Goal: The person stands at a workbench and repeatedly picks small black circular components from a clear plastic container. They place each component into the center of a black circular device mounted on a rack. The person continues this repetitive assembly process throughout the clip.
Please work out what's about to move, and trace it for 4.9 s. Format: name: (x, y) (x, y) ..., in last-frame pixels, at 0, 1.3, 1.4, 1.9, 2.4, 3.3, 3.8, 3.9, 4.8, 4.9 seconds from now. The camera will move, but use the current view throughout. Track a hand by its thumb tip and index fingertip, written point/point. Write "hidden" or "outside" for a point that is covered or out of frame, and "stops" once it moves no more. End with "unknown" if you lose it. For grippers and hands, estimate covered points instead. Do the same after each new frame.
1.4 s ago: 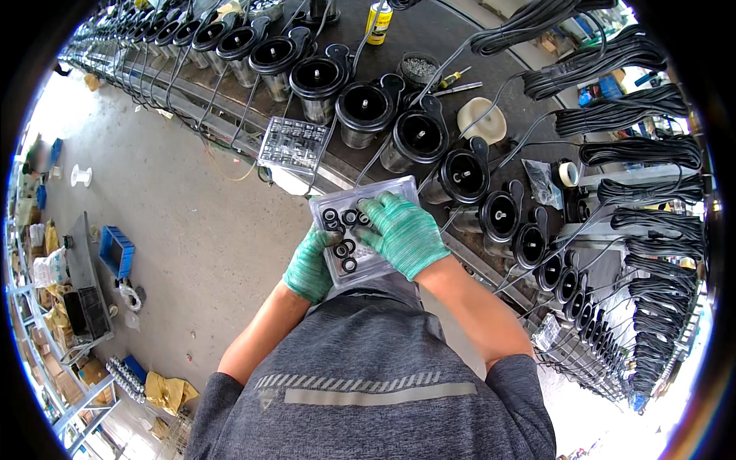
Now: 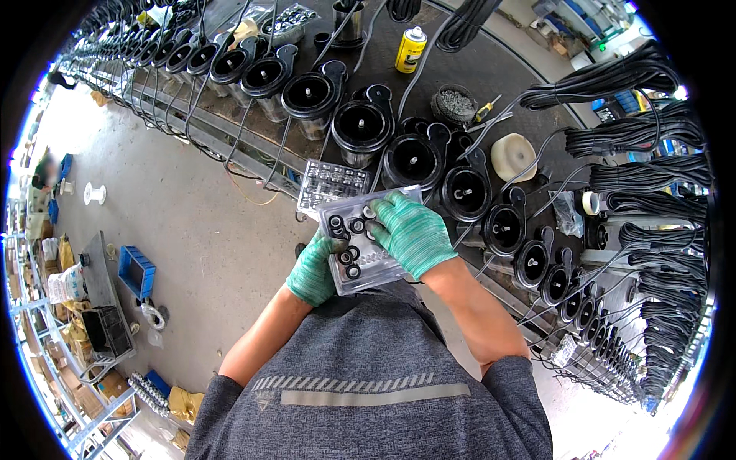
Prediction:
clear plastic tray: (370, 239) (338, 232) (332, 231) (304, 218) (278, 216) (265, 182) (260, 173) (257, 174) (223, 154) (220, 153)
black and white ring seal: (369, 212) (417, 161) (416, 163) hidden hidden hidden hidden hidden hidden hidden
black and white ring seal: hidden hidden hidden hidden (282, 216) (366, 127) (347, 120) stops
black and white ring seal: hidden (330, 213) (324, 212) (298, 199) (283, 200) (266, 164) (262, 151) (263, 144) hidden hidden
black and white ring seal: hidden hidden hidden hidden hidden (266, 179) (268, 170) (263, 169) (228, 150) (223, 149)
left hand: (345, 246)/(355, 216) (305, 243)/(320, 221) (299, 242)/(314, 220) (269, 225)/(290, 209) (251, 221)/(271, 200) (231, 188)/(254, 175) (233, 173)/(256, 157) (229, 173)/(251, 158) (198, 157)/(223, 147) (195, 156)/(219, 147)
right hand: (371, 229)/(375, 210) (418, 165)/(423, 158) (416, 163)/(421, 157) (397, 170)/(403, 158) (281, 227)/(286, 201) (370, 127)/(371, 117) (278, 159)/(272, 154) (272, 148)/(268, 140) (232, 150)/(227, 140) (225, 157)/(226, 146)

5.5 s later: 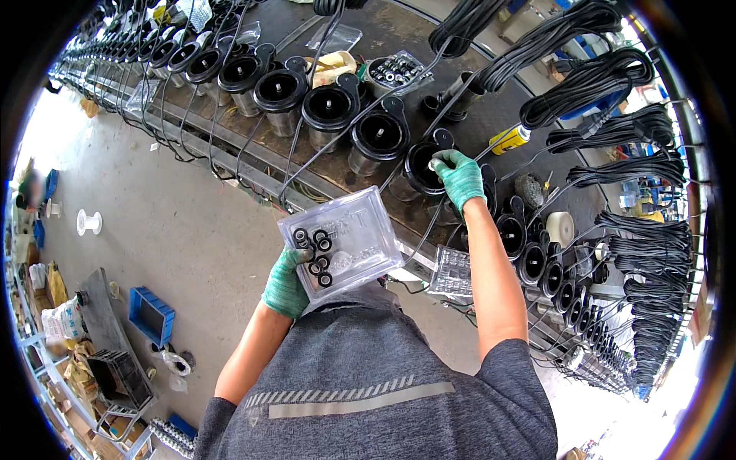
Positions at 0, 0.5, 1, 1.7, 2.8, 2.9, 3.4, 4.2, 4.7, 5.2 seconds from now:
clear plastic tray: (342, 245) (324, 232) (307, 212) (304, 179) (253, 168) (250, 166) (220, 168) (208, 139) (213, 133) (186, 138)
black and white ring seal: hidden hidden hidden (284, 169) (328, 110) hidden hidden hidden hidden hidden
black and white ring seal: hidden hidden hidden hidden hidden hidden hidden (288, 101) (264, 85) hidden
black and white ring seal: hidden hidden hidden hidden hidden hidden hidden hidden (193, 128) (266, 82)
left hand: (310, 255)/(322, 230) (295, 239)/(310, 217) (272, 219)/(291, 202) (264, 165)/(295, 172) (210, 156)/(247, 163) (209, 151)/(245, 158) (184, 149)/(227, 157) (167, 124)/(208, 133) (178, 119)/(211, 127) (153, 124)/(188, 132)
right hand: (433, 163)/(432, 159) (326, 237)/(321, 223) (391, 140)/(391, 132) (381, 141)/(375, 131) (336, 121)/(330, 108) (292, 124)/(286, 109) (199, 166)/(205, 153) (295, 91)/(303, 88) (186, 133)/(196, 124) (265, 76)/(268, 81)

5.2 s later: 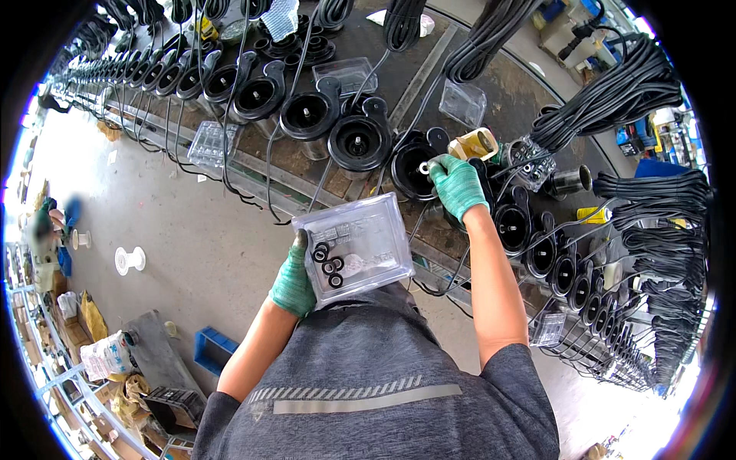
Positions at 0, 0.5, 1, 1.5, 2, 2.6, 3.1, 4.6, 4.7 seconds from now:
clear plastic tray: (353, 248) (343, 242) (323, 238) (295, 230) (275, 218) (247, 214) (234, 176) (187, 157) (184, 157)
black and white ring seal: hidden hidden hidden (359, 143) (329, 144) hidden hidden hidden hidden
black and white ring seal: hidden (312, 250) (293, 242) (257, 238) (235, 223) (313, 110) (281, 110) hidden hidden
left hand: (298, 229)/(340, 230) (292, 225)/(337, 223) (273, 222)/(319, 219) (239, 221)/(283, 217) (226, 204)/(265, 205) (197, 206)/(241, 202) (187, 167)/(232, 167) (154, 145)/(188, 145) (153, 145)/(187, 145)
right hand: (430, 165)/(429, 168) (354, 220)/(353, 206) (320, 218)/(310, 204) (375, 153)/(364, 142) (252, 232)/(252, 216) (322, 111)/(323, 104) (233, 181)/(227, 170) (211, 127)/(205, 116) (192, 142)/(185, 132)

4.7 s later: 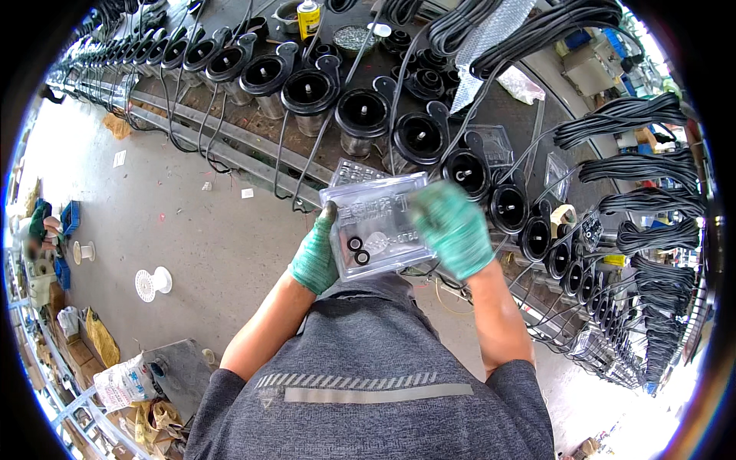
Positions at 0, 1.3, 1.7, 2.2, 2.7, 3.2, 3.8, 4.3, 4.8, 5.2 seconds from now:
clear plastic tray: (379, 227) (334, 161) (302, 162) (249, 161) (261, 146) (256, 142) stops
blister pack of ring seals: (355, 174) (355, 174) (355, 174) (355, 174) (355, 174) (361, 198) (359, 184) stops
clear plastic blister lid: (355, 172) (355, 172) (355, 172) (355, 172) (355, 172) (361, 198) (361, 183) (362, 183) (362, 180) (361, 176)
black and white ring seal: hidden (319, 193) (291, 168) (370, 115) (364, 117) stops
left hand: (326, 199)/(364, 202) (286, 133)/(327, 151) (264, 139)/(295, 152) (233, 150)/(236, 146) (245, 143)/(241, 127) (328, 199)/(331, 195) (335, 195)/(340, 196) (335, 196)/(338, 197) (326, 185)/(330, 182) (327, 214)/(345, 206)
right hand: (415, 219)/(407, 204) (352, 186)/(339, 171) (303, 175)/(300, 169) (376, 127)/(374, 118) (383, 218)/(392, 206) (374, 220)/(393, 206) (324, 206)/(343, 206) (334, 204)/(339, 209) (340, 200)/(346, 203) (332, 199)/(338, 198)

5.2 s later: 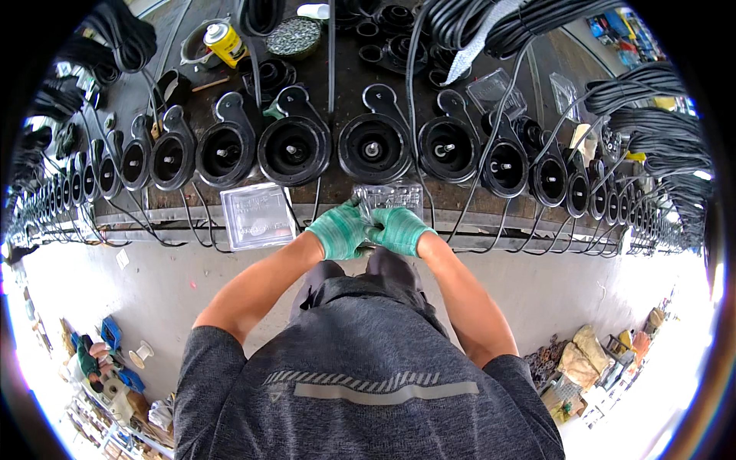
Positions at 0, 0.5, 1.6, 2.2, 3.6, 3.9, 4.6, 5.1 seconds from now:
clear plastic tray: (259, 216) (259, 216) (259, 216) (262, 212) (265, 207) (268, 204) (268, 227) (297, 229)
clear plastic blister lid: (389, 201) (426, 204) (470, 241) (233, 242) hidden hidden hidden hidden
left hand: (369, 247)/(383, 231) (380, 240)/(398, 229) (399, 243)/(422, 220) (238, 239)/(229, 219) (243, 225)/(230, 205) (240, 210)/(223, 190) (246, 245)/(248, 222) (278, 242)/(278, 216)
right hand: (368, 233)/(372, 226) (407, 235)/(407, 231) (474, 279)/(476, 279) (305, 228)/(301, 213) (361, 223)/(360, 210) (394, 217)/(396, 200) (393, 217)/(392, 200) (323, 253)/(327, 235)

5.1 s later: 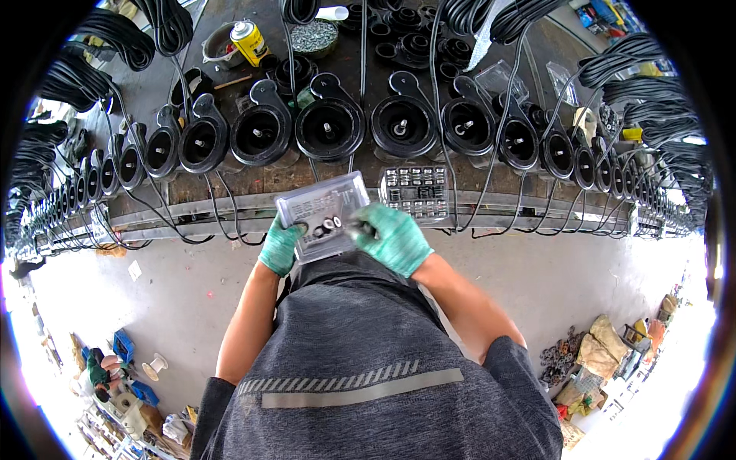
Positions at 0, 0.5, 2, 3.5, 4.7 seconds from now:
clear plastic tray: (324, 216) (311, 224) (327, 212) (329, 212) (337, 209)
left hand: (306, 230)/(305, 205) (291, 239)/(289, 217) (307, 225)/(307, 203) (307, 223)/(306, 201) (316, 220)/(314, 197)
right hand: (357, 230)/(359, 214) (406, 197)/(400, 189) (381, 218)/(380, 204) (444, 197)/(441, 188) (373, 226)/(374, 208)

